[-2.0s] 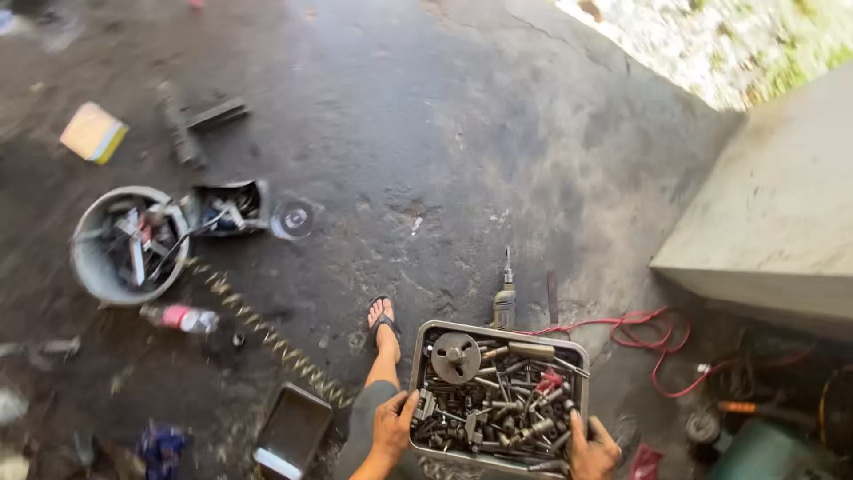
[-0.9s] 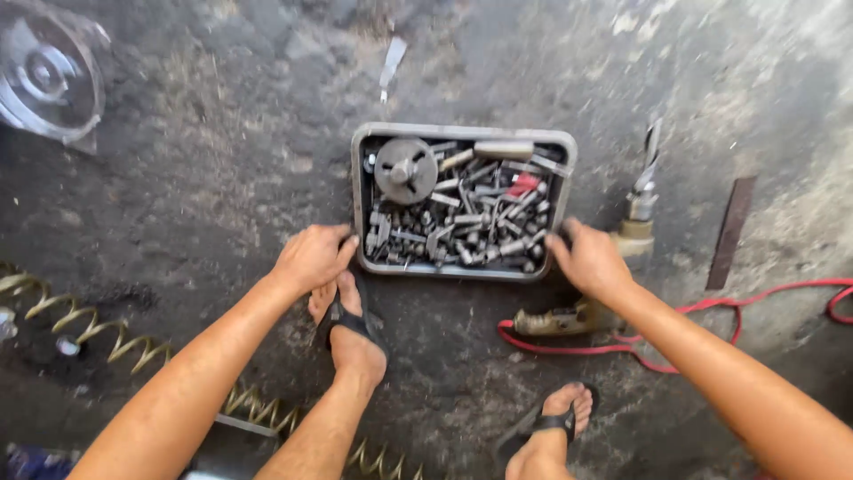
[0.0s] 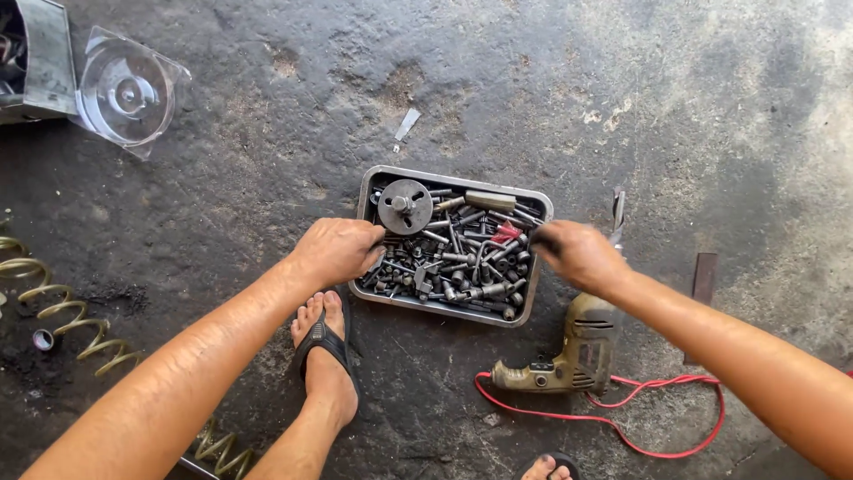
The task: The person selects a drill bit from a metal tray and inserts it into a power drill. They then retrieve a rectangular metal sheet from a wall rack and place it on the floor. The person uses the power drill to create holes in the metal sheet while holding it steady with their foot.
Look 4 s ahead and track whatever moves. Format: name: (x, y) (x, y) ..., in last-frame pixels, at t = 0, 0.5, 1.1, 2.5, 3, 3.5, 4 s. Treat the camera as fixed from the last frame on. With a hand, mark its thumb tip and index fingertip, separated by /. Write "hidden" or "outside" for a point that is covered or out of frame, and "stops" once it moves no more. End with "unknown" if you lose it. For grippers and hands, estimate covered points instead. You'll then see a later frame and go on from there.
power drill with red cord: (584, 347) (584, 347) (585, 347) (606, 385) (606, 382) (595, 379) (593, 378)
thick steel drill bit: (618, 213) (618, 213) (618, 213) (668, 292) (675, 296) (644, 289) (657, 294)
T-shaped chuck key: hidden hidden (662, 293) (669, 346) (668, 329) (642, 326) (652, 322)
left hand: (381, 250)/(370, 242) (426, 252)/(412, 244) (601, 279)/(585, 250) (646, 336)/(642, 307) (645, 330)/(645, 312) (637, 309)/(634, 295) (649, 320)/(644, 303)
right hand: (535, 248)/(539, 241) (483, 244)/(489, 227) (655, 297)/(660, 297) (670, 319)/(660, 323) (676, 311)/(666, 323) (647, 321)/(634, 309) (621, 340)/(621, 327)

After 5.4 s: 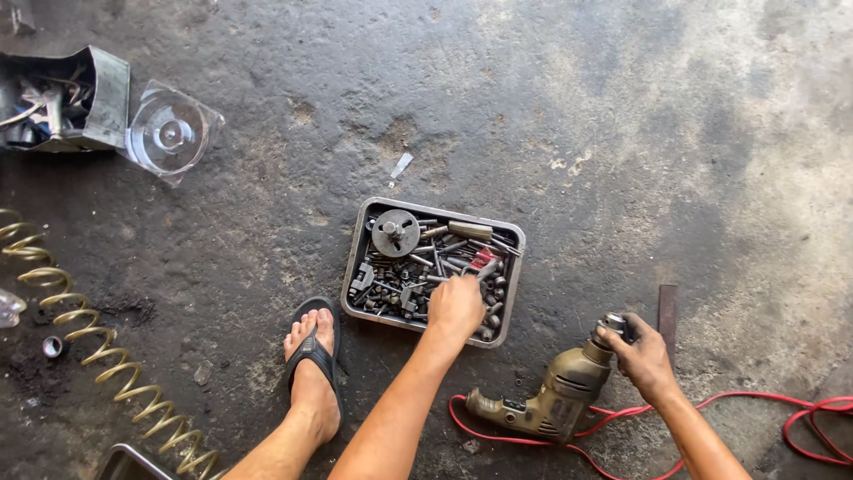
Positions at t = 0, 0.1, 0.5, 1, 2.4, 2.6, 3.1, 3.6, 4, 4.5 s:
power drill with red cord: (568, 391) (564, 387) (551, 386) (544, 389) stops
thick steel drill bit: (485, 272) (481, 278) (484, 289) stops
dark slim twist drill bit: hidden hidden hidden hidden hidden hidden hidden (416, 250) (449, 265) (530, 315)
round slotted metal puller disc: (395, 232) (395, 232) (395, 232) (397, 231) (325, 228) stops
left hand: (472, 295)/(470, 295) (471, 303)/(466, 302) (388, 234)/(374, 230) (400, 231)/(387, 219) (386, 250)/(383, 240) (388, 237)/(388, 229) (418, 262)/(414, 241) (419, 262)/(412, 241) (458, 266)/(453, 263) (516, 297)/(518, 277)
right hand: (600, 331)/(606, 325) (599, 331)/(606, 325) (591, 325)/(616, 314) (658, 327)/(668, 331) (641, 327)/(655, 321) (639, 327)/(660, 318) (638, 326)/(653, 322) (637, 326)/(657, 319) (635, 324)/(653, 318) (549, 351)/(537, 342)

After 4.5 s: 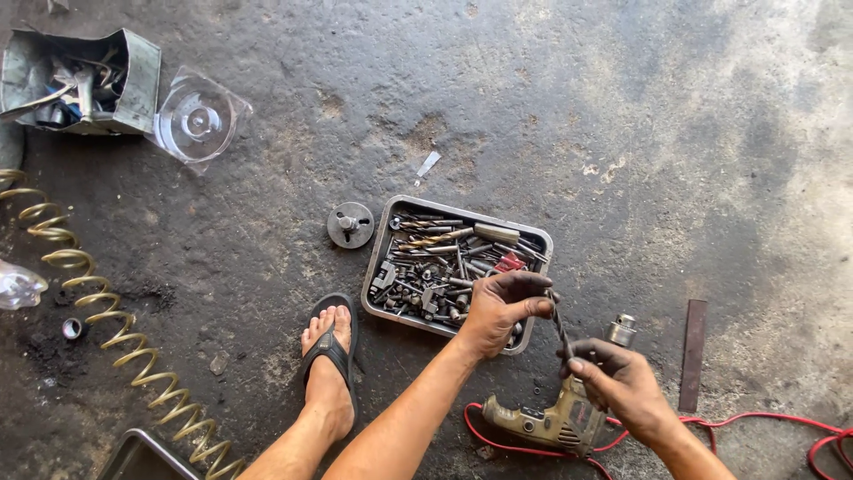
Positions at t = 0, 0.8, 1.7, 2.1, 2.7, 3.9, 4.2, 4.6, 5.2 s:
power drill with red cord: (577, 407) (577, 407) (577, 407) (577, 407) (577, 407) (577, 407) (577, 407) (577, 407) (594, 411)
dark slim twist drill bit: (558, 324) (552, 346) (548, 342) (550, 342) (564, 336) (563, 333) (564, 332) (591, 325) (658, 289)
left hand: (546, 305)/(549, 285) (546, 317)/(550, 301) (536, 306)/(541, 289) (541, 309)/(547, 297) (459, 253)/(460, 241) (396, 251)/(404, 244) (414, 251)/(426, 238) (495, 296)/(506, 291) (620, 357)/(597, 327)
right hand: (575, 362)/(562, 352) (563, 372)/(542, 362) (559, 382)/(546, 364) (556, 385)/(552, 374) (560, 379)/(557, 369) (558, 374)/(554, 365) (559, 374)/(554, 365) (581, 357)/(576, 353) (634, 307)/(636, 310)

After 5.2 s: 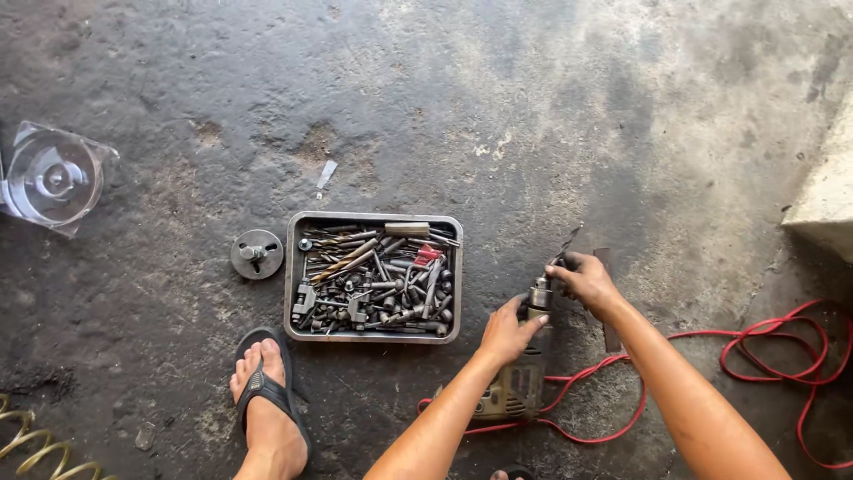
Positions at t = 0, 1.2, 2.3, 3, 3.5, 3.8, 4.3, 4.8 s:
power drill with red cord: (520, 377) (522, 366) (525, 376) (499, 365) (497, 343) (492, 346) (474, 352) (481, 359)
dark slim twist drill bit: (565, 247) (543, 253) (536, 257) (394, 214) (383, 197) (393, 198) (427, 197) (457, 223)
left hand: (545, 318)/(523, 295) (533, 296)/(519, 272) (554, 297)/(530, 272) (412, 220)/(431, 244) (397, 201)/(421, 225) (415, 206)/(432, 231) (473, 276)/(467, 273) (476, 318)/(479, 304)
right hand: (549, 269)/(552, 271) (540, 270)/(541, 275) (543, 283)/(543, 275) (507, 457)/(480, 397) (486, 402)/(482, 381) (488, 400)/(489, 372) (498, 404)/(501, 344) (556, 336)/(556, 314)

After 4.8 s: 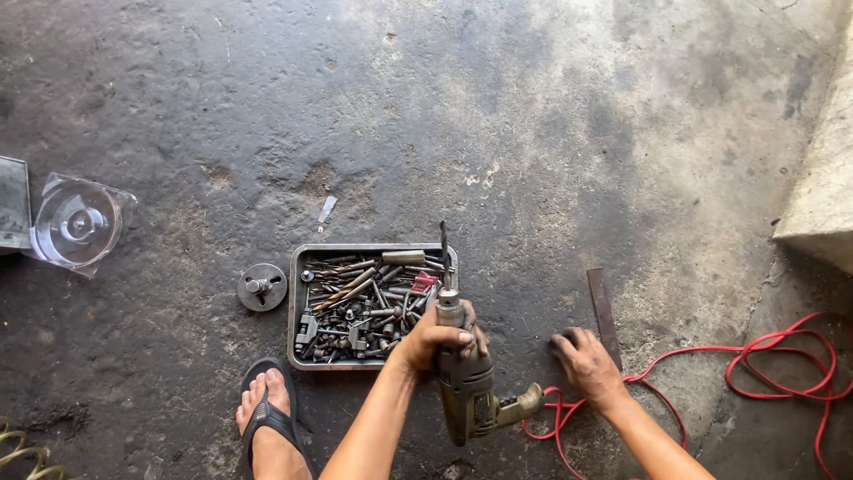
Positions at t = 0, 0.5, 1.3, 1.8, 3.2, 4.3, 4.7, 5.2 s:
power drill with red cord: (468, 380) (467, 378) (476, 383) (479, 390) (473, 384) (483, 394) stops
dark slim twist drill bit: (444, 249) (470, 256) (496, 298) (511, 303) (488, 287) (486, 289) (484, 299) (480, 314)
T-shaped chuck key: (557, 347) (505, 317) (472, 360) (479, 361) (495, 353) (502, 348) (499, 357) (491, 361)
left hand: (465, 340)/(468, 326) (484, 334)/(480, 299) (450, 312)/(495, 299) (453, 301)/(509, 304) (475, 342)/(488, 304) (521, 361)/(486, 308) (514, 358)/(486, 321) (503, 360)/(484, 332)
right hand: (554, 358)/(553, 335) (512, 320)/(517, 305) (490, 376)/(481, 356) (502, 380)/(489, 359) (486, 361)/(486, 352) (513, 346)/(504, 326) (510, 352)/(503, 335) (484, 366)/(495, 365)

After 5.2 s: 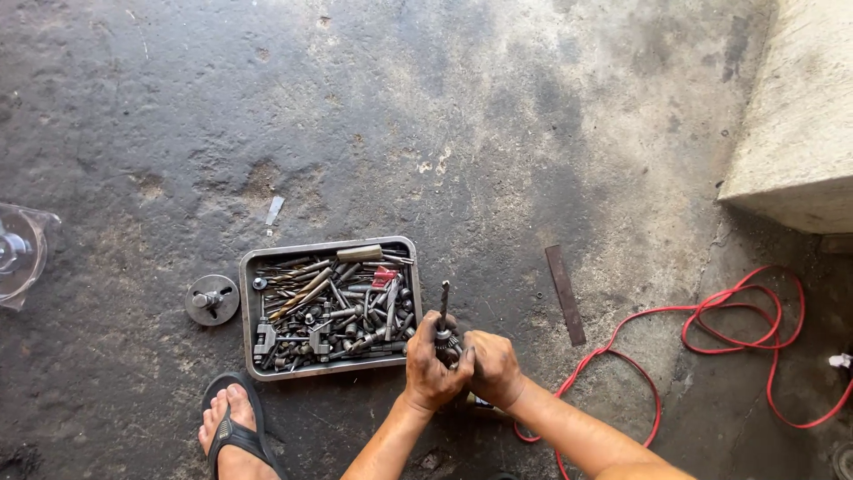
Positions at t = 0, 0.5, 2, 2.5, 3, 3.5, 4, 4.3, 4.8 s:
dark slim twist drill bit: (444, 304) (415, 279) (448, 284) (454, 282) (453, 282) (455, 288) (457, 313) (455, 308) (444, 290)
T-shaped chuck key: (460, 349) (454, 328) (480, 335) (458, 344) (462, 343) (470, 338) (460, 364) (461, 359) (464, 349)
left hand: (470, 347)/(450, 321) (439, 316)/(430, 302) (448, 342)/(451, 298) (466, 351)/(451, 298) (481, 347)/(451, 299) (473, 335)/(455, 306) (473, 363)/(453, 325) (473, 364)/(452, 322) (475, 360)/(448, 310)
right hand: (454, 355)/(465, 353) (505, 324)/(506, 310) (483, 344)/(475, 317) (472, 343)/(461, 321) (475, 350)/(463, 326) (469, 341)/(465, 312) (457, 361)/(444, 319) (439, 349)/(445, 315) (458, 350)/(468, 340)

